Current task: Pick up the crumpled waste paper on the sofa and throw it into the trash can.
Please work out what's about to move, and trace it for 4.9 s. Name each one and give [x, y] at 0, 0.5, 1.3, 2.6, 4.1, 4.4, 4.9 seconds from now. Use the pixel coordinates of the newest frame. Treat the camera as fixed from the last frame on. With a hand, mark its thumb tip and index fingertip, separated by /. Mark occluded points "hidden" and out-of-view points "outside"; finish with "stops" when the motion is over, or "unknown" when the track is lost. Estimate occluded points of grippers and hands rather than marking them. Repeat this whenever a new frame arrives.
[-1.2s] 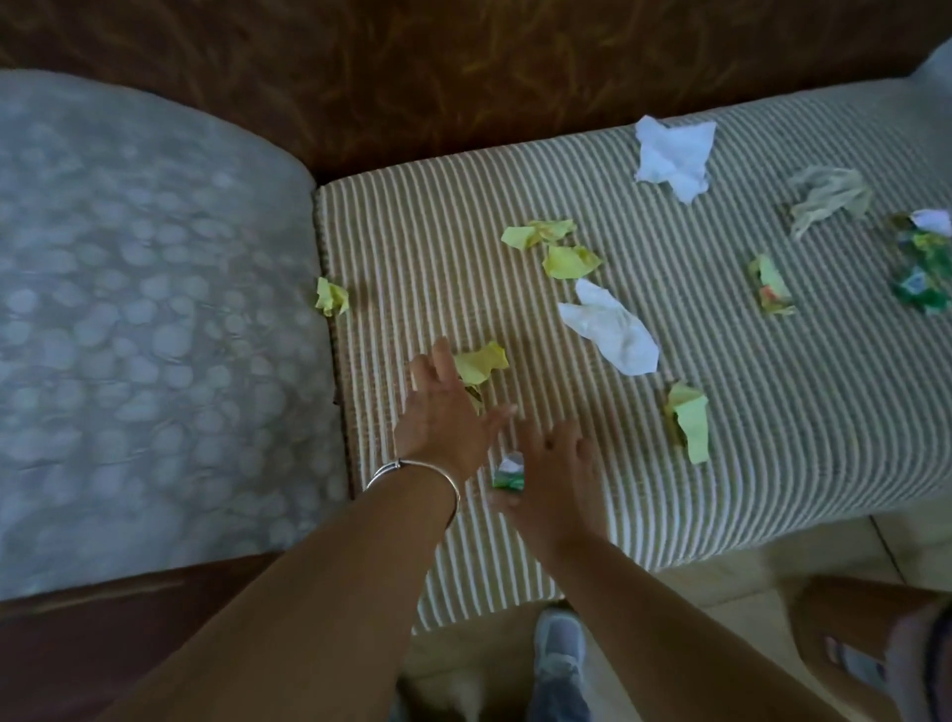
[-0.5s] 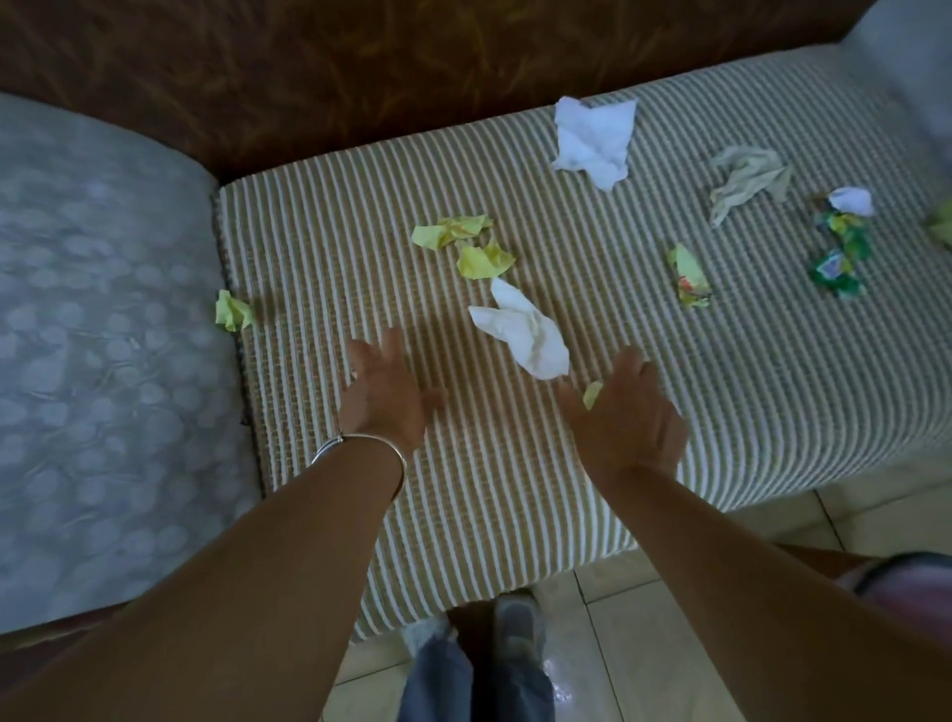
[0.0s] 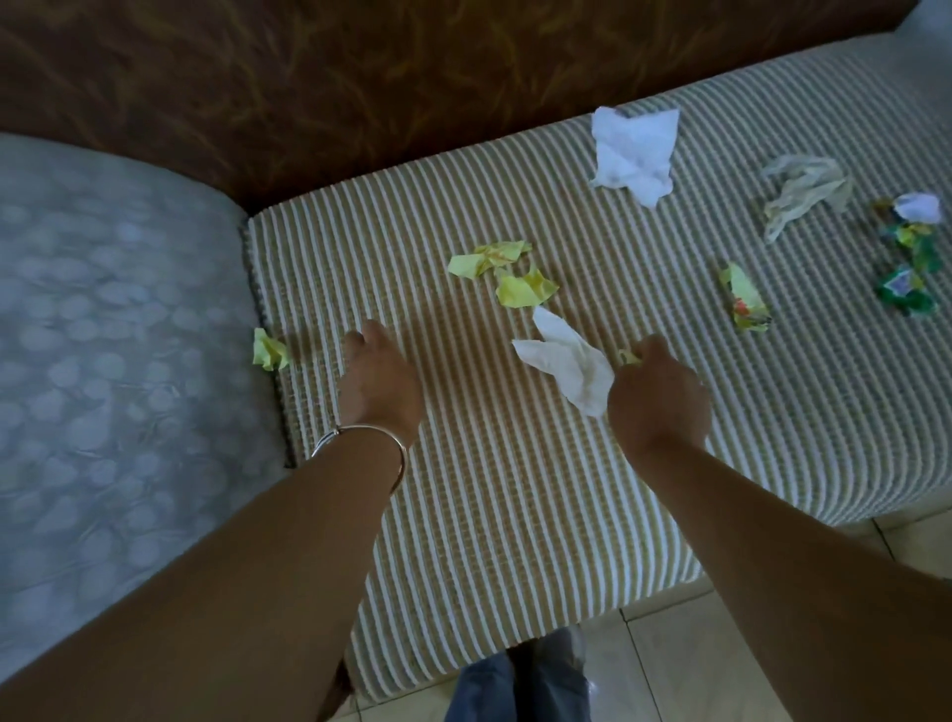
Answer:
long crumpled yellow paper: [628, 357] [533, 346] hidden hidden hidden hidden hidden
small crumpled yellow paper: [269, 351] [314, 331] hidden hidden hidden hidden hidden
long white tissue: [570, 362] [510, 347] [556, 304] outside hidden hidden hidden
twisted yellow paper: [488, 259] [488, 259] [539, 272] outside hidden hidden hidden
crumpled yellow paper: [525, 289] [525, 289] [577, 298] hidden hidden hidden hidden
dark green wrapper: [904, 290] [904, 290] [904, 290] [904, 290] [886, 280] hidden hidden
green and yellow wrapper: [913, 243] [913, 243] [913, 243] [913, 243] [913, 243] [905, 242] [888, 253]
left hand: [389, 361]/[376, 336] [305, 357]/[280, 334] [534, 280]/[525, 284] outside [755, 288]/[751, 268] [819, 193]/[825, 144] [874, 173]/[844, 177]
right hand: [642, 359]/[642, 348] [522, 345]/[544, 330] [570, 292]/[571, 279] outside [884, 277]/[904, 264] [938, 238]/[950, 229] [916, 232]/[902, 221]

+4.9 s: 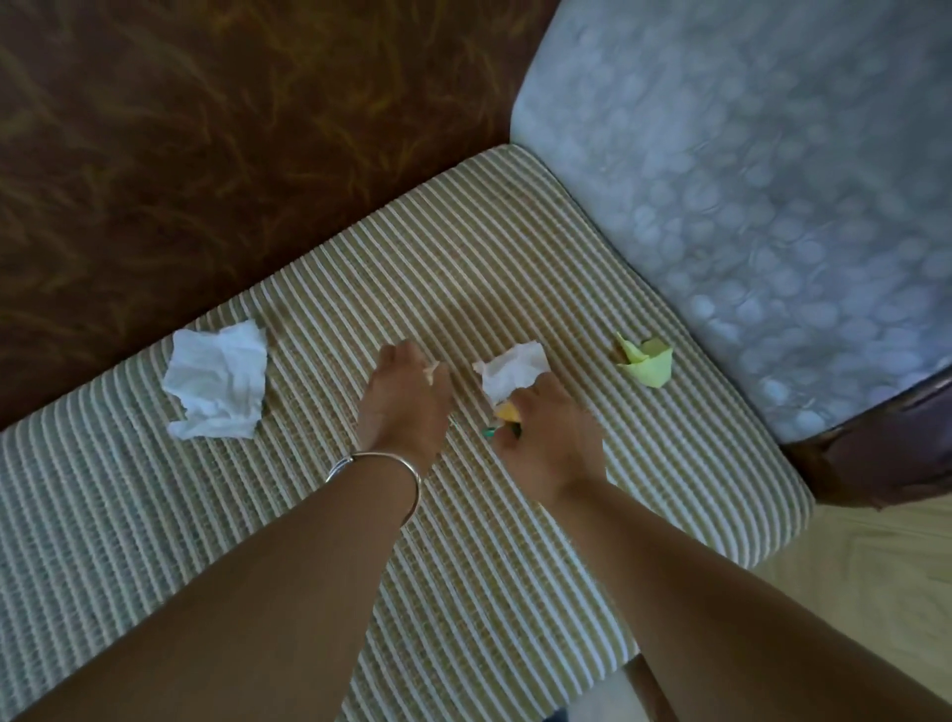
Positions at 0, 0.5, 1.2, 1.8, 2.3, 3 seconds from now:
square white tissue: [217, 381] [217, 381] [217, 381] [211, 369] [298, 386] outside
crumpled beige tissue: [431, 372] [537, 377] [458, 367] [386, 435] [318, 498] outside
green and yellow wrapper: [504, 418] [492, 391] [477, 356] hidden hidden hidden
small white paper: [513, 371] [661, 364] [472, 339] hidden hidden hidden
folded yellow paper scrap: [644, 362] [628, 356] [465, 324] [350, 357] [376, 454] outside
left hand: [441, 359]/[423, 362] [549, 384]/[531, 360] [453, 372]/[454, 345] [241, 394]/[202, 323] [292, 393]/[290, 369] outside/[781, 718]
right hand: [500, 410]/[504, 384] [654, 369]/[674, 332] [449, 353]/[473, 289] [321, 355]/[351, 346] [364, 419]/[363, 416] outside

